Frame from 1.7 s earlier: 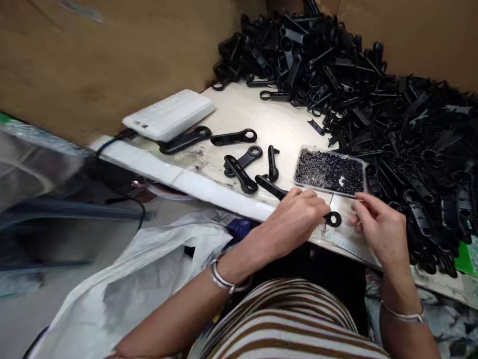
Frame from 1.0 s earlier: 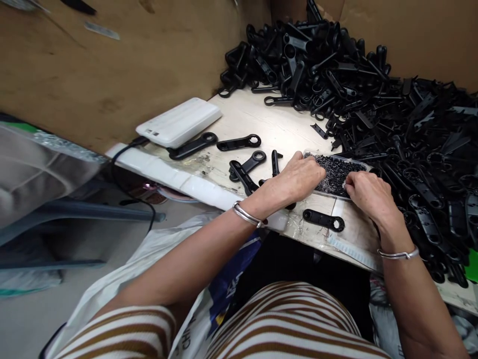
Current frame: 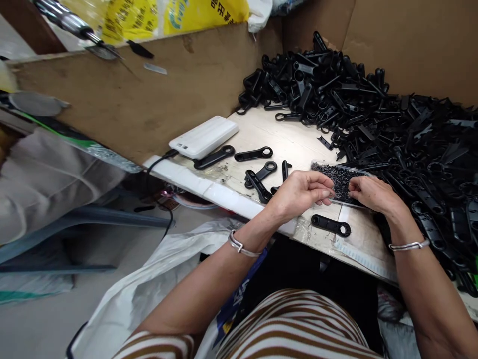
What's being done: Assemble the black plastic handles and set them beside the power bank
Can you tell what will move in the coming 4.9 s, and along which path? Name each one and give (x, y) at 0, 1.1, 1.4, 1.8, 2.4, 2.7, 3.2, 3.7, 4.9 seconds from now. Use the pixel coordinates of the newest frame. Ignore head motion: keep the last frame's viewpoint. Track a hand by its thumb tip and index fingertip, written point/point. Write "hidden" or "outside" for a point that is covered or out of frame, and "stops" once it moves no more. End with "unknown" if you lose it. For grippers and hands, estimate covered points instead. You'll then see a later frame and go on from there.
small black pin with spring: hidden (342, 199) (340, 204) (339, 205) (342, 209) (342, 209) (346, 208) (351, 223) hidden
left hand: (332, 194)/(333, 189) (336, 203)/(336, 196) (339, 206)/(340, 198) (338, 208)/(340, 202) (342, 213)/(340, 203) (344, 216)/(341, 207) (345, 214)/(344, 206) (333, 222)/(340, 218) (328, 231)/(331, 234)
right hand: (353, 194)/(354, 197) (347, 203)/(347, 203) (345, 209)/(343, 209) (343, 212)/(338, 212) (345, 215)/(343, 218) (345, 216)/(342, 218) (349, 213)/(346, 215) (355, 226)/(354, 230) (344, 236)/(343, 242)

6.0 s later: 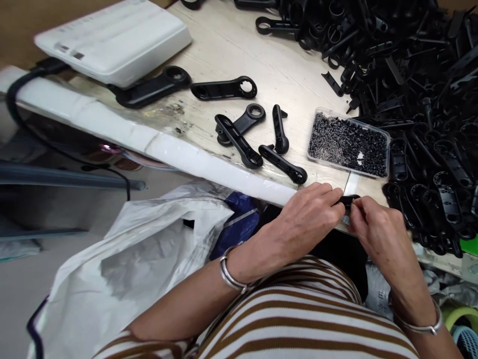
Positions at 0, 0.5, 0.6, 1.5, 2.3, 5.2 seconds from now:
black plastic handle: (344, 201) (345, 203) (349, 205) (357, 207) (361, 213) hidden
left hand: (337, 215)/(333, 218) (332, 209)/(333, 216) (332, 209)/(334, 217) (341, 213)/(354, 215) (348, 228)/(360, 221) (280, 155)/(279, 162)
right hand: (356, 205)/(354, 215) (350, 208)/(347, 216) (359, 206)/(355, 209) (369, 213)/(367, 195) (360, 211)/(363, 197) unknown

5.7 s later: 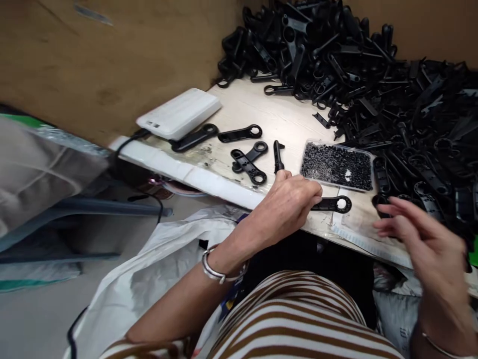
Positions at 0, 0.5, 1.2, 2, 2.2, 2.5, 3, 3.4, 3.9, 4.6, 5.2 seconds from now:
black plastic handle: (329, 204) (343, 210) (345, 209) (338, 207) (327, 205) (322, 202) stops
left hand: (317, 195)/(314, 207) (339, 215)/(337, 210) (338, 215)/(338, 214) (330, 213)/(331, 215) (322, 212)/(319, 212) (311, 171)/(309, 185) (310, 161)/(310, 175) (318, 165)/(316, 177) (328, 162)/(332, 167) (345, 166)/(352, 170) (345, 180)/(342, 174)
right hand: (388, 218)/(383, 200) (358, 211)/(355, 200) (355, 209)/(355, 201) (351, 208)/(346, 204) (360, 211)/(359, 203) (358, 182)/(355, 178) (344, 167)/(342, 169) (349, 172)/(347, 176) (355, 171)/(355, 174) (369, 170)/(363, 172) (365, 180)/(365, 184)

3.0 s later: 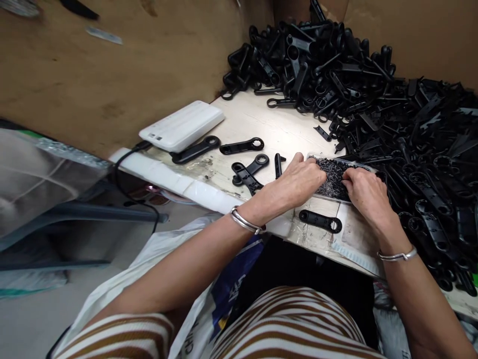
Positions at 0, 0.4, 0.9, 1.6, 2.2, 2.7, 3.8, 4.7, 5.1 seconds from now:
left hand: (310, 175)/(310, 190) (318, 180)/(317, 191) (328, 178)/(332, 183) (345, 183)/(353, 188) (346, 199)/(342, 193) (343, 204)/(344, 200) (359, 215)/(354, 207) (365, 216)/(362, 212) (351, 212)/(359, 214)
right hand: (345, 181)/(342, 182) (349, 188)/(347, 191) (355, 188)/(355, 190) (369, 186)/(363, 188) (365, 194)/(365, 198) (367, 191)/(361, 195) (361, 215)/(365, 211) (365, 212)/(359, 207) (365, 211)/(355, 222)

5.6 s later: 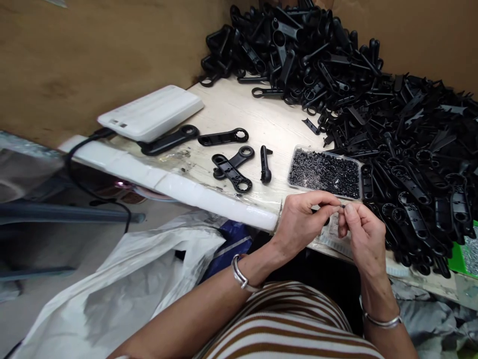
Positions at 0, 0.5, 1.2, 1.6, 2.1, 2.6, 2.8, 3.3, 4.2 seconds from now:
black plastic handle: (316, 208) (316, 208) (319, 214) (321, 217) (323, 223) (321, 223) (320, 223) (319, 222) (323, 210)
small black pin with spring: (342, 206) (340, 209) (337, 211) (337, 214) (334, 224) (327, 225) hidden hidden hidden
left hand: (334, 205)/(341, 208) (332, 209)/(342, 211) (331, 210)/(339, 213) (323, 217)/(332, 210) (311, 222)/(322, 225) (311, 224)/(321, 228) (313, 225)/(321, 230) (311, 225)/(321, 229) (328, 227)/(331, 221)
right hand: (347, 205)/(341, 224) (342, 206)/(341, 216) (337, 214)/(336, 217) (337, 216)/(337, 220) (338, 227)/(335, 231) (332, 228)/(329, 233) (328, 228)/(327, 233) (327, 227)/(324, 231) (342, 226)/(338, 222)

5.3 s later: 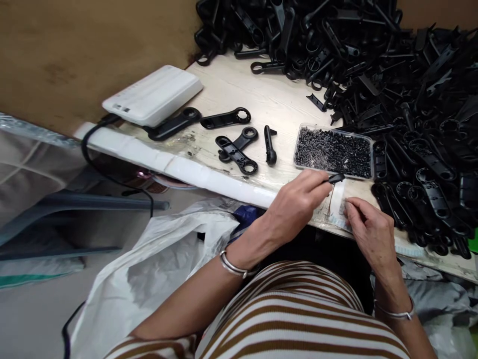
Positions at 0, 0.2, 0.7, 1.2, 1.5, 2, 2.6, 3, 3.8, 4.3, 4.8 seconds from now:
black plastic handle: (333, 178) (326, 178) (324, 178) (324, 172) (321, 175) (325, 176) (317, 199) (301, 191) (293, 182) stops
small black pin with spring: hidden hidden hidden hidden hidden hidden hidden hidden hidden (364, 207) (352, 212)
left hand: (322, 187)/(331, 192) (316, 185)/(326, 182) (315, 185)/(325, 179) (315, 183)/(325, 179) (316, 179)/(319, 180) (317, 186)/(325, 175) (302, 193)/(313, 199) (288, 185)/(300, 187) (338, 177)/(332, 185) (365, 207)/(361, 208) (359, 220)/(355, 213)
right hand: (349, 205)/(343, 203) (349, 205)/(342, 203) (348, 201)/(341, 198) (347, 203)/(342, 201) (347, 203)/(341, 201) (347, 201)/(343, 200) (355, 192)/(350, 189) (334, 195)/(329, 192) (354, 205)/(349, 208) (362, 208)/(363, 206) (353, 216)/(353, 218)

